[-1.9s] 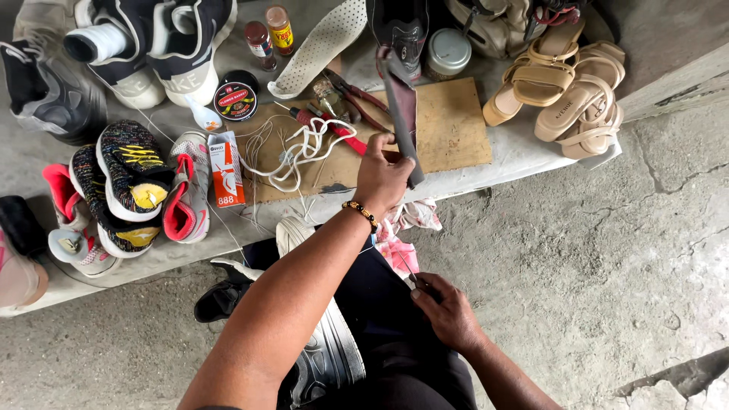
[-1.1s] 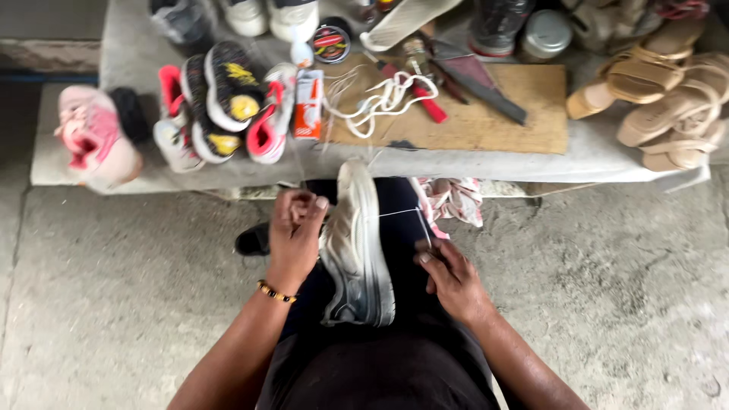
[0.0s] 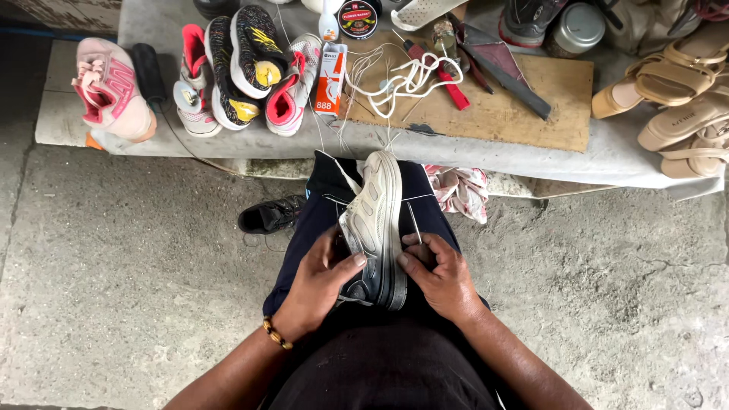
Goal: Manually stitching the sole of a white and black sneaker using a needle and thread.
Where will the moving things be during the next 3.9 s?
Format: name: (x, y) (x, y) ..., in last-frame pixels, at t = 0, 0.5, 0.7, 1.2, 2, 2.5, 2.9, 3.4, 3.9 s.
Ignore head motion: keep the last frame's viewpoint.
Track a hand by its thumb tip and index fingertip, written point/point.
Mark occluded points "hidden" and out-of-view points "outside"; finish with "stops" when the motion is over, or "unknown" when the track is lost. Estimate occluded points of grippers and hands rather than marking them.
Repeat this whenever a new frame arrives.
white and black sneaker: (376, 231) (379, 229) (381, 231) (389, 247) (382, 239) (391, 236) (393, 239) (390, 244) (388, 244)
wooden-handled stitching awl: (420, 241) (423, 241) (457, 222) (445, 231) (430, 230) (443, 228) stops
white stitching thread: (418, 197) (418, 197) (430, 202) (423, 230) (336, 202) (325, 161) (297, 170) (223, 194) (208, 221)
left hand: (371, 252)/(350, 220) (394, 232)/(391, 221) (379, 245)/(385, 237) (397, 258)/(400, 248) (311, 174)/(309, 177) (305, 114)/(303, 119) (198, 76)/(227, 77) (5, 115)/(41, 87) (11, 163)/(23, 103)
right hand: (402, 256)/(406, 241) (411, 253)/(413, 244) (442, 230)/(434, 214) (424, 236)/(424, 240) (397, 244)/(418, 246) (410, 238)/(439, 244) (415, 238)/(447, 248) (412, 240)/(438, 247) (410, 241)/(438, 249)

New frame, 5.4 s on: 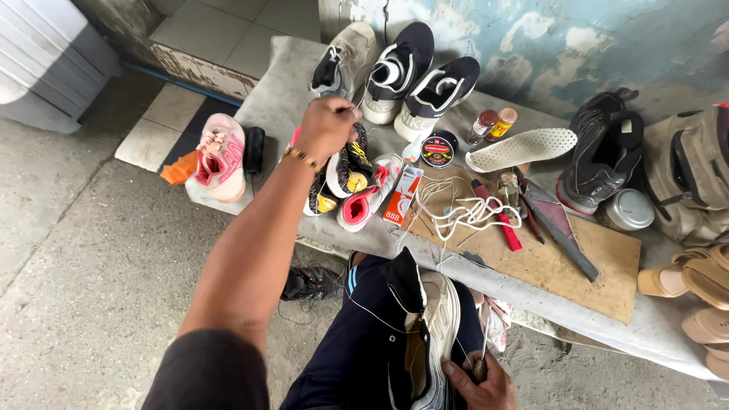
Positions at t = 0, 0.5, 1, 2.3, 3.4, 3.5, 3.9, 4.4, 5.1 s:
white and black sneaker: (433, 339) (427, 395) (423, 397) (426, 384) (470, 401) (468, 401) outside outside outside
wooden-handled stitching awl: (482, 362) (477, 361) (475, 365) (471, 362) (575, 392) (582, 390) (504, 361) (598, 378) outside
white stitching thread: (370, 313) outside (273, 312) (356, 346) (371, 315) (467, 347) (466, 340) (456, 330) (468, 341)
left hand: (356, 113)/(361, 117) (113, 404)/outside (234, 255)/(240, 250) (108, 196)/(121, 183) (436, 388)/(427, 367) (434, 381)/(422, 359) (453, 383)/(439, 358) (400, 357)/(394, 342) (384, 363)/(391, 355)
right hand: (446, 364)/(468, 377) (442, 363)/(462, 373) (440, 368)/(459, 378) (439, 364)/(457, 375) (550, 394)/(551, 385) (557, 391)/(558, 382) (486, 367)/(489, 350) (573, 382)/(575, 378) outside

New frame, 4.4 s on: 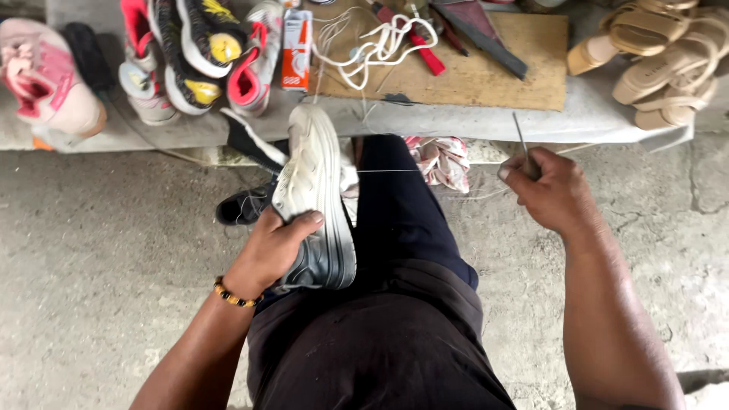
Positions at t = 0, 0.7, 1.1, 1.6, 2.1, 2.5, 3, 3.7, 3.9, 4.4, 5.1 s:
white and black sneaker: (316, 199) (360, 220) (381, 222) (376, 231) (376, 261) (365, 243) (349, 248) stops
wooden-handled stitching awl: (529, 159) (652, 137) (642, 130) (611, 128) (598, 163) (420, 196) (470, 170) (512, 171) (486, 172) (502, 184) (490, 184)
white stitching thread: (393, 171) (408, 176) (415, 197) (411, 171) (436, 201) (398, 193) (398, 188) (407, 184) (440, 210) (357, 143) (423, 189)
left hand: (326, 205)/(325, 199) (322, 221)/(330, 213) (332, 225)/(335, 239) (335, 222)/(345, 220) (361, 227)/(352, 241) (364, 227)/(362, 229) (262, 212)/(262, 203) (342, 161)/(347, 113) (449, 208)/(465, 156) (199, 63)/(206, 40) (383, 139)/(400, 103)
right hand: (506, 172)/(510, 170) (609, 151)/(616, 153) (600, 136)/(605, 133) (578, 140)/(585, 141) (580, 176)/(577, 168) (397, 205)/(397, 171) (450, 185)/(445, 170) (472, 184)/(469, 169) (449, 187)/(449, 174) (479, 195)/(473, 186) (462, 194)/(458, 166)

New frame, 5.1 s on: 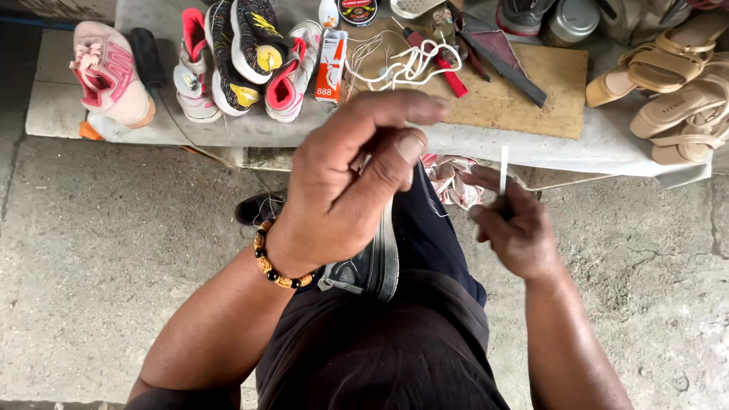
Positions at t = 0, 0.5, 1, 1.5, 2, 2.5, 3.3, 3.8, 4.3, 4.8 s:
white and black sneaker: (370, 245) (370, 245) (370, 245) (370, 225) (372, 217) (372, 201) (369, 184) (370, 185) (372, 197) (372, 196)
wooden-handled stitching awl: (502, 199) (504, 210) (518, 184) (411, 206) (501, 192) (428, 212) (409, 200) (409, 200) (404, 189) (398, 187)
white stitching thread: (439, 194) (364, 144) (530, 252) (324, 190) (423, 190) (417, 183) stops
left hand: (410, 138)/(427, 108) (182, 38)/(177, 11) (483, 235)/(499, 218) (374, 222)/(373, 215) (379, 221)/(375, 206) (378, 217)/(378, 212) (376, 206)/(376, 206) (377, 205)/(379, 202) (373, 221)/(372, 220) (371, 219)/(367, 222)
right hand: (475, 207)/(473, 181) (488, 212)/(479, 207) (496, 189)/(498, 170) (401, 215)/(400, 202) (478, 194)/(483, 195) (434, 225)/(428, 208) (415, 207)/(398, 187) (419, 206)/(400, 189) (422, 199)/(396, 189) (414, 195)/(390, 185)

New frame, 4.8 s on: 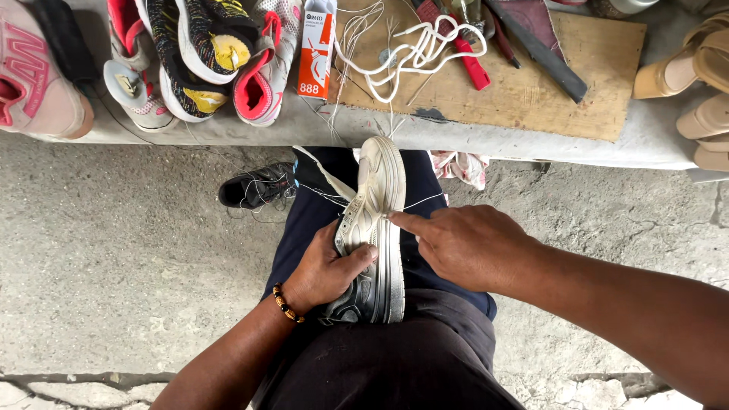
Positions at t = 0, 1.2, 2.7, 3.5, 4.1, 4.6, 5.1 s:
wooden-handled stitching awl: (404, 222) (405, 218) (398, 225) (406, 228) (410, 221) (419, 214) (419, 227)
white stitching thread: (425, 199) (425, 199) (325, 198) (421, 197) (308, 223) (416, 200) (412, 209)
left hand: (372, 251)/(367, 254) (365, 234)/(365, 210) (356, 237)/(366, 229) (371, 231)/(371, 219) (255, 231)/(273, 212) (322, 236)/(322, 224) (344, 232)/(336, 220)
right hand: (425, 238)/(395, 216) (420, 229)/(404, 214) (395, 227)/(408, 224) (404, 230)/(413, 240) (414, 232)/(404, 229) (431, 218)/(419, 211) (422, 229)/(410, 221)

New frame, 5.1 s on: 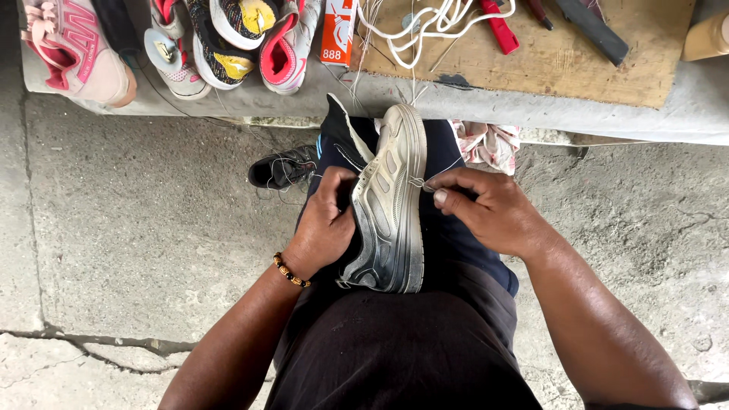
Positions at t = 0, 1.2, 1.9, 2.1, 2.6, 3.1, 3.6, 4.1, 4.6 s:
white and black sneaker: (390, 198) (388, 199) (393, 252) (393, 252) (393, 252) (393, 252) (393, 252) (393, 252) (390, 201)
wooden-handled stitching awl: (439, 190) (439, 192) (548, 233) (487, 235) (511, 192) outside (658, 210) (455, 193) (682, 194)
white stitching thread: (433, 177) (436, 175) (478, 195) (463, 186) (474, 189) (503, 190) (557, 195) (446, 174) (488, 164)
left hand: (363, 195)/(355, 183) (369, 192)/(372, 182) (446, 195)/(450, 187) (458, 154)/(469, 145) (417, 126)/(431, 101) (446, 190)/(461, 138) (515, 141)/(539, 120) (340, 184)/(345, 171) (354, 205)/(355, 199)
right hand: (441, 192)/(429, 184) (452, 195)/(437, 187) (552, 254)/(523, 220) (467, 248)/(459, 235) (505, 144)/(491, 132) outside (628, 151)/(617, 142) (444, 193)/(443, 174) (698, 139)/(697, 148)

